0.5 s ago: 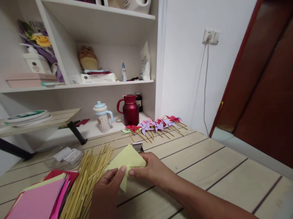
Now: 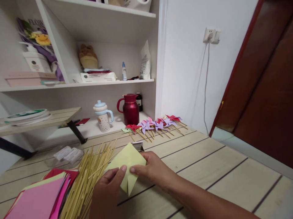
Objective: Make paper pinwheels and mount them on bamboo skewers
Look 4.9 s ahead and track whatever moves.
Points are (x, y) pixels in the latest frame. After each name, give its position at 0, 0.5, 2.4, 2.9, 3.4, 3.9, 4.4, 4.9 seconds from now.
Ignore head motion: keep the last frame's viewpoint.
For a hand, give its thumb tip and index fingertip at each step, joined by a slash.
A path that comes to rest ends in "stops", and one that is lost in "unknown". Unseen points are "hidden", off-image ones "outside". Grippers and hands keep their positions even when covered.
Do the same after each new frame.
pale yellow paper pinwheel: (127, 165) hidden (121, 163) (121, 163) (117, 163) (131, 166) (132, 166) (133, 167)
right hand: (130, 171)/(129, 170) (134, 162)/(135, 149) (128, 167)/(133, 173) (129, 168)/(134, 174) (133, 162)/(133, 152) (135, 168)/(131, 148) (131, 173)/(131, 164) (128, 172)/(126, 167)

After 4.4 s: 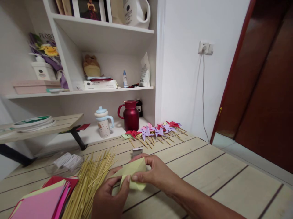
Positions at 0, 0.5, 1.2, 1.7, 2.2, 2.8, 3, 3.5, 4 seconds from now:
pale yellow paper pinwheel: (132, 173) (134, 174) (136, 160) (131, 169) (131, 169) (129, 175) stops
left hand: (129, 176)/(128, 177) (130, 174)/(128, 177) (120, 167)/(128, 163) (127, 169)/(130, 165) unknown
right hand: (132, 180)/(131, 171) (129, 179)/(127, 174) (137, 159)/(133, 155) (129, 169)/(127, 166) (129, 171)/(128, 167) (128, 174)/(127, 168) (129, 173)/(127, 167) (128, 175)/(128, 171) (129, 173)/(130, 171)

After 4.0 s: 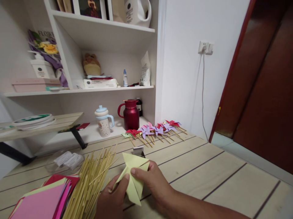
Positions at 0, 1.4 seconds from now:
pale yellow paper pinwheel: (132, 173) (132, 167)
left hand: (129, 190)/(130, 177) (131, 174)/(133, 173)
right hand: (131, 170)/(131, 168) (133, 165)/(131, 162)

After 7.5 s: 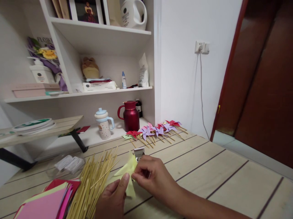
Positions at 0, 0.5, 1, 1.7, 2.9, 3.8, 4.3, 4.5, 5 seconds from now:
pale yellow paper pinwheel: (128, 175) (126, 174) (130, 172) (131, 175) (139, 159) (133, 169) (133, 171) (132, 173) (117, 172)
right hand: (136, 175)/(139, 183) (134, 173)/(134, 168) (139, 165)/(138, 142) (136, 178)/(135, 170) (141, 162)/(144, 156) (136, 171)/(140, 168) (134, 175)/(140, 170) (133, 173)/(137, 169) (137, 169)/(134, 153)

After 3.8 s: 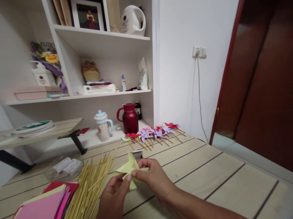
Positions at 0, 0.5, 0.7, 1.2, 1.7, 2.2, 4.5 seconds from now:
pale yellow paper pinwheel: (130, 171) (130, 173) (129, 175) (115, 174) (118, 174) stops
left hand: (132, 175)/(130, 174) (134, 176)/(131, 176) (137, 181)/(133, 180) (117, 172)/(119, 166) (118, 173)/(120, 168) (123, 175)/(126, 171) (127, 179)/(124, 179)
right hand: (133, 173)/(137, 170) (131, 177)/(137, 173) (130, 175)/(134, 171) (134, 171)/(131, 155) (130, 184)/(122, 187) (128, 180)/(129, 186) (135, 163)/(134, 157)

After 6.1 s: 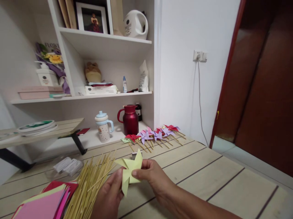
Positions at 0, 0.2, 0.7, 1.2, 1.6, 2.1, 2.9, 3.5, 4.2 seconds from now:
pale yellow paper pinwheel: (130, 171) (134, 164) (134, 161) (135, 162) (130, 169) (130, 171) (130, 172) (130, 173) (122, 175)
left hand: (122, 168)/(127, 167) (107, 167)/(119, 164) (128, 175)/(126, 164) (121, 172)/(119, 160) (123, 171)/(124, 167) unknown
right hand: (132, 176)/(132, 172) (135, 169)/(134, 166) (137, 167)/(136, 162) (136, 169)/(135, 164) (132, 176)/(131, 169) (132, 177)/(130, 170) (129, 180)/(130, 174) (129, 179)/(131, 177) (136, 161)/(132, 169)

